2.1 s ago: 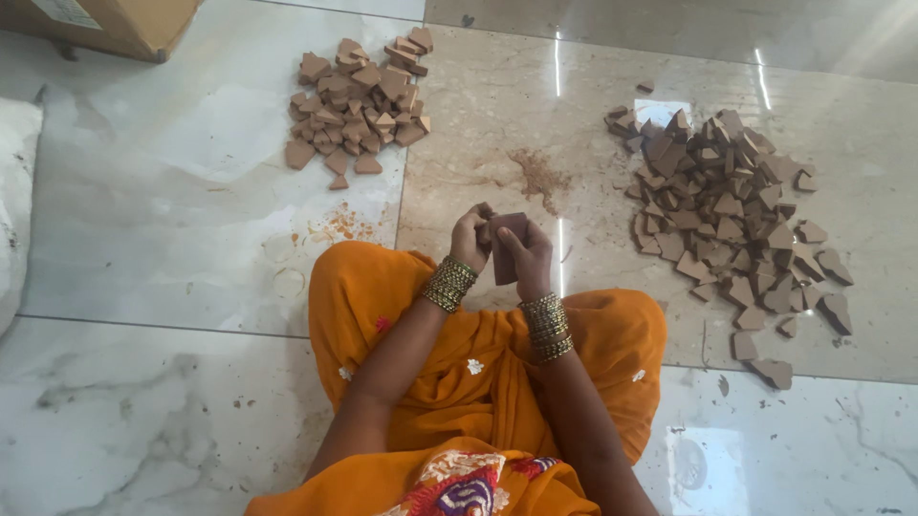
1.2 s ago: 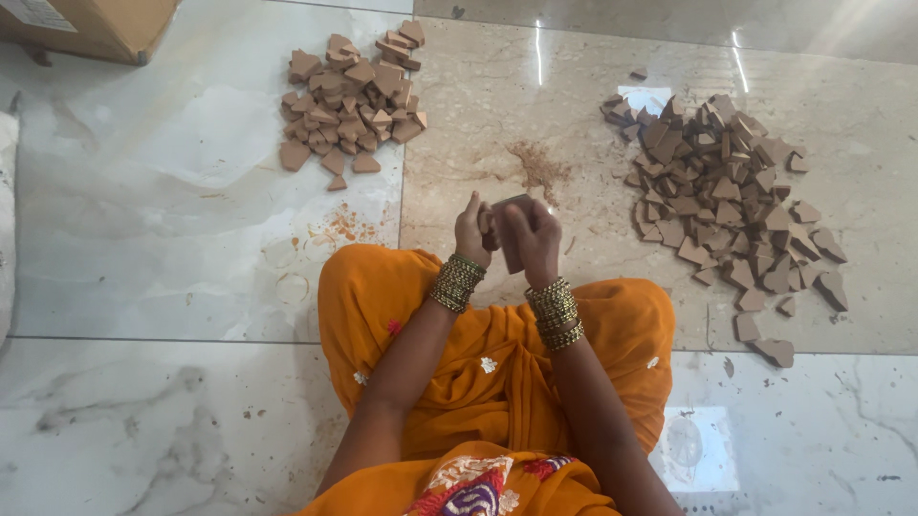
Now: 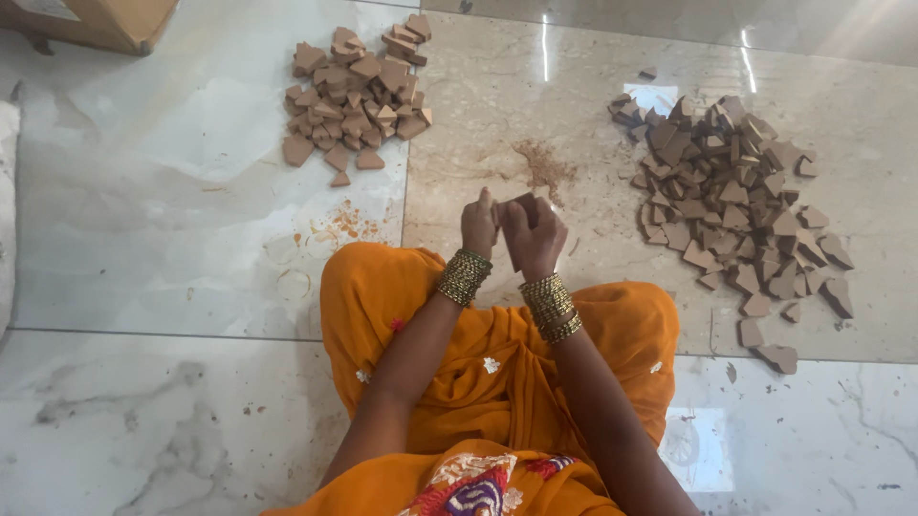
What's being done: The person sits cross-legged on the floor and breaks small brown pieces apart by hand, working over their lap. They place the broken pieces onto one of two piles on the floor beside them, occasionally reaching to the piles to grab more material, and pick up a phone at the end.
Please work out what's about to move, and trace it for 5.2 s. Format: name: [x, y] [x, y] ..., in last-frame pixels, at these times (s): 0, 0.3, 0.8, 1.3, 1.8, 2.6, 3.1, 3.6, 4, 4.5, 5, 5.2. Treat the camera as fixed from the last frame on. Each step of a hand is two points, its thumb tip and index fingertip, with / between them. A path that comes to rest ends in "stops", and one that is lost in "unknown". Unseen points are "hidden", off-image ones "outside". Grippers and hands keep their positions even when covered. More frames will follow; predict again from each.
dark brown folded sandpaper: [519, 225] [518, 220] [509, 234] [514, 220] [518, 213] [519, 227] [525, 220] [532, 213] [530, 215] [524, 214] [538, 219] [526, 231]
left hand: [480, 188]/[491, 221] [479, 184]/[491, 218] [472, 182]/[485, 211] [471, 185]/[488, 216] [480, 182]/[495, 212] [488, 188]/[500, 214] [494, 188]/[499, 213] [498, 187]/[507, 219] [502, 193]/[512, 208] [501, 192]/[506, 217] [503, 180]/[507, 220] [504, 183]/[511, 214]
right hand: [512, 207]/[520, 214] [510, 203]/[521, 211] [507, 206]/[516, 211] [510, 201]/[517, 206] [511, 196]/[522, 206] [515, 202]/[529, 206] [519, 202]/[532, 208] [535, 188]/[540, 193] [521, 194]/[524, 198] [521, 193]/[526, 197] [539, 196]/[542, 195] [520, 211]/[520, 202]

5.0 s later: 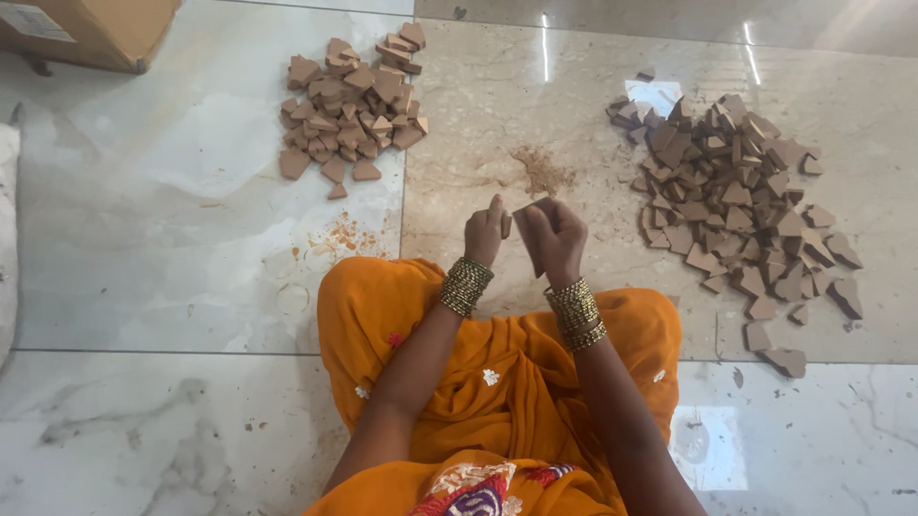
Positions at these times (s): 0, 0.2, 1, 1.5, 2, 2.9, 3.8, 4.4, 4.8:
dark brown folded sandpaper: [532, 234] [520, 246] [518, 249] [523, 244] [516, 254] [517, 252] [516, 250] [511, 254] [528, 238]
small brown angular piece: [505, 224] [498, 213] [490, 221] [491, 220] [477, 215] [489, 223] [487, 212] [505, 215] [508, 224]
left hand: [496, 194]/[501, 233] [498, 196]/[506, 227] [479, 193]/[495, 226] [477, 193]/[493, 225] [470, 195]/[490, 224] [477, 195]/[492, 230] [483, 194]/[498, 224] [499, 199]/[512, 204] [503, 206]/[509, 196]
right hand: [532, 210]/[535, 209] [512, 227]/[513, 217] [513, 220]/[524, 228] [514, 223]/[526, 230] [512, 224]/[517, 230] [510, 223]/[514, 230] [504, 225]/[516, 227] [516, 228]/[521, 227] [525, 214]/[527, 221]

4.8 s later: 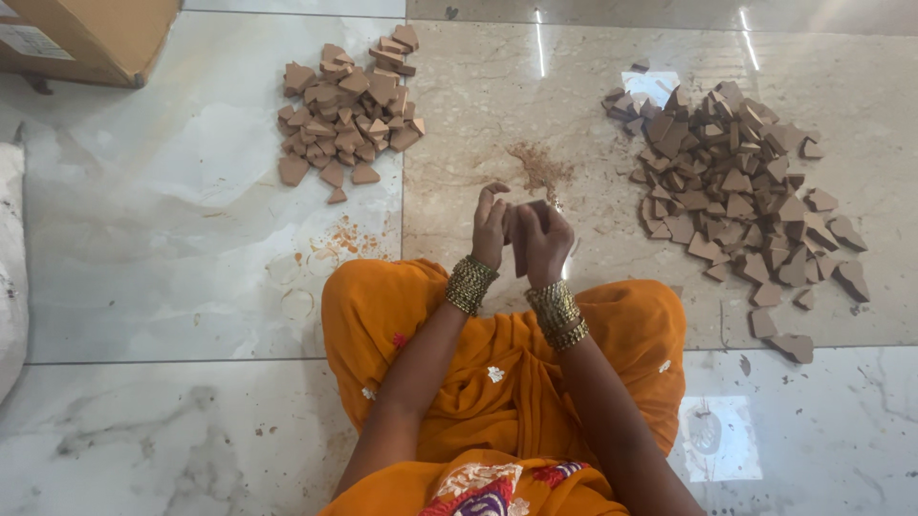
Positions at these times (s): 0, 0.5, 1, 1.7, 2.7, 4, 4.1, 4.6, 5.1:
left hand: [500, 203]/[506, 192] [492, 201]/[499, 192] [505, 194]/[507, 193] [489, 199]/[503, 194] [488, 202]/[494, 193] [487, 204]/[491, 195] [489, 203]/[492, 195] [483, 189]/[500, 186] [483, 191]/[504, 205]
right hand: [523, 210]/[525, 216] [519, 210]/[523, 212] [544, 208]/[545, 207] [524, 220]/[526, 219] [513, 210]/[519, 211] [507, 211]/[515, 213] [511, 209]/[517, 213] [545, 197]/[548, 206] [516, 211]/[521, 209]

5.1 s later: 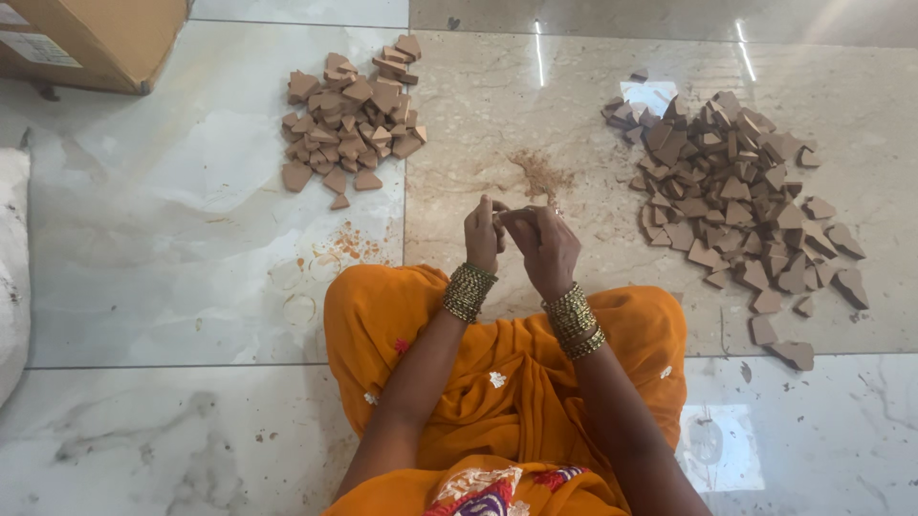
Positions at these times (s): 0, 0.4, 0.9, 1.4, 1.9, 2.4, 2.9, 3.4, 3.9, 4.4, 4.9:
dark brown folded sandpaper: [521, 225] [513, 226] [508, 229] [512, 232] [518, 230] [530, 235] [610, 246] [613, 235] [607, 242] [614, 240] [643, 228]
small brown angular piece: [496, 218] [495, 219] [494, 218] [498, 222] [502, 220] [491, 218] [499, 208] [504, 212] [491, 221] [410, 162] hidden
left hand: [486, 197]/[506, 211] [485, 198]/[496, 214] [478, 203]/[497, 212] [485, 204]/[502, 213] [486, 199]/[502, 211] [477, 201]/[491, 208] [508, 200]/[495, 198] [517, 203]/[510, 198] [498, 219]/[486, 213] [427, 148]/[414, 146] [525, 238]/[526, 237]
right hand: [519, 217]/[524, 214] [513, 221]/[520, 219] [509, 221]/[516, 223] [514, 225]/[517, 225] [516, 223]/[517, 223] [529, 227]/[537, 232] [614, 226]/[620, 224] [618, 217]/[625, 215] [614, 222]/[617, 221] [624, 218]/[623, 219] [660, 192]/[649, 209]

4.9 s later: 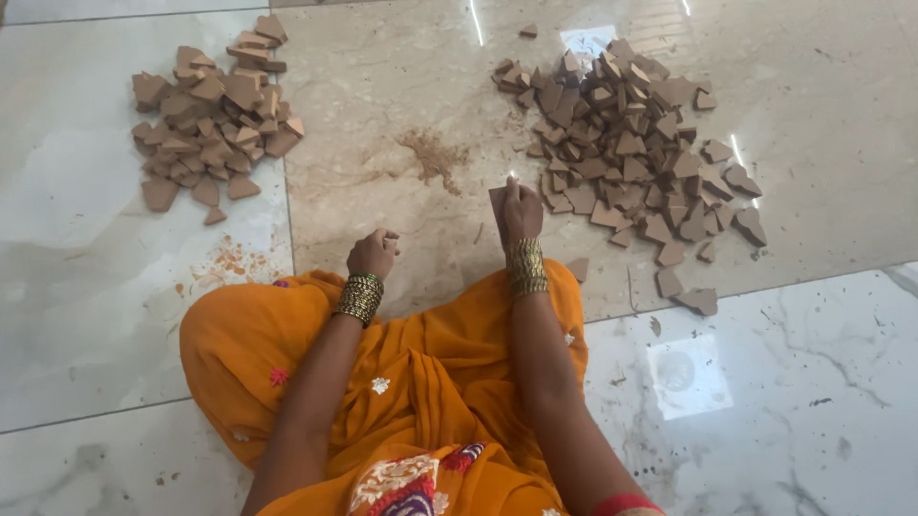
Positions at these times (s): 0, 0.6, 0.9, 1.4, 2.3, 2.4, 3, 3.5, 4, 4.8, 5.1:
dark brown folded sandpaper: [502, 211] [534, 204] [525, 209] [399, 263] [398, 252] [390, 256] [361, 260] [378, 247] [381, 248] [383, 254] [389, 243]
small brown angular piece: hidden hidden hidden [374, 237] [347, 248] [348, 239] [354, 240] [363, 235] [354, 232] [362, 236] [369, 232]
left hand: [390, 235]/[394, 233] [389, 237]/[396, 236] [386, 240]/[394, 239] [362, 224]/[381, 225] [332, 209]/[360, 211] [333, 207]/[357, 209] [329, 219]/[359, 218] [347, 217]/[368, 216] [334, 212]/[357, 215] [347, 219]/[373, 243] [351, 217]/[375, 236]
right hand: [510, 172]/[507, 189] [525, 171]/[557, 175] [513, 191]/[546, 178] [386, 230]/[382, 235] [395, 231]/[388, 229] [388, 234]/[381, 234] [353, 233]/[368, 236] [369, 222]/[380, 226] [382, 220]/[378, 230] [380, 225]/[396, 231] [382, 221]/[396, 225]

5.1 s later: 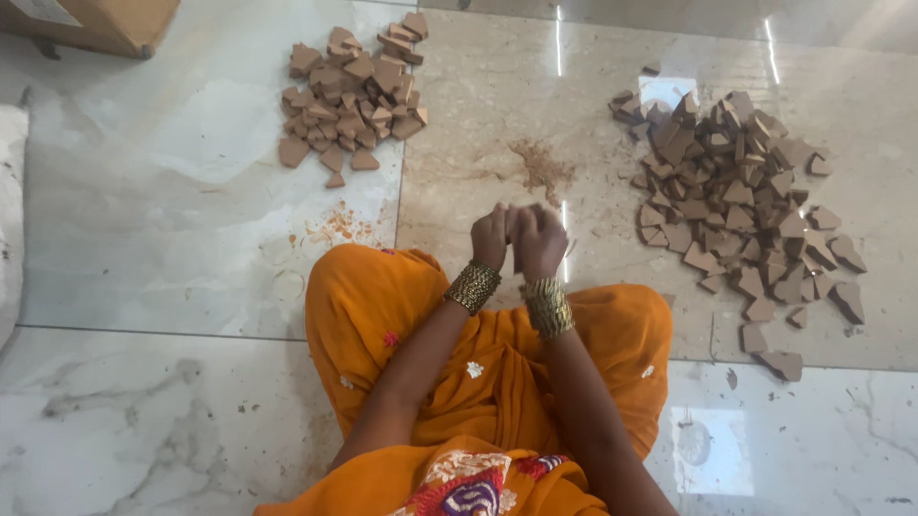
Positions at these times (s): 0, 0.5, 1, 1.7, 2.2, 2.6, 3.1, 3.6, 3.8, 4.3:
dark brown folded sandpaper: [524, 234] [518, 239] [525, 225] [553, 216] [531, 237] [531, 238] [525, 236] stops
right hand: [525, 212]/[532, 219] [524, 212]/[531, 214] [525, 207]/[532, 211] [558, 184]/[556, 193] [533, 213]/[542, 223] [532, 216]/[542, 218] [533, 212]/[544, 214] [535, 212]/[544, 216] stops

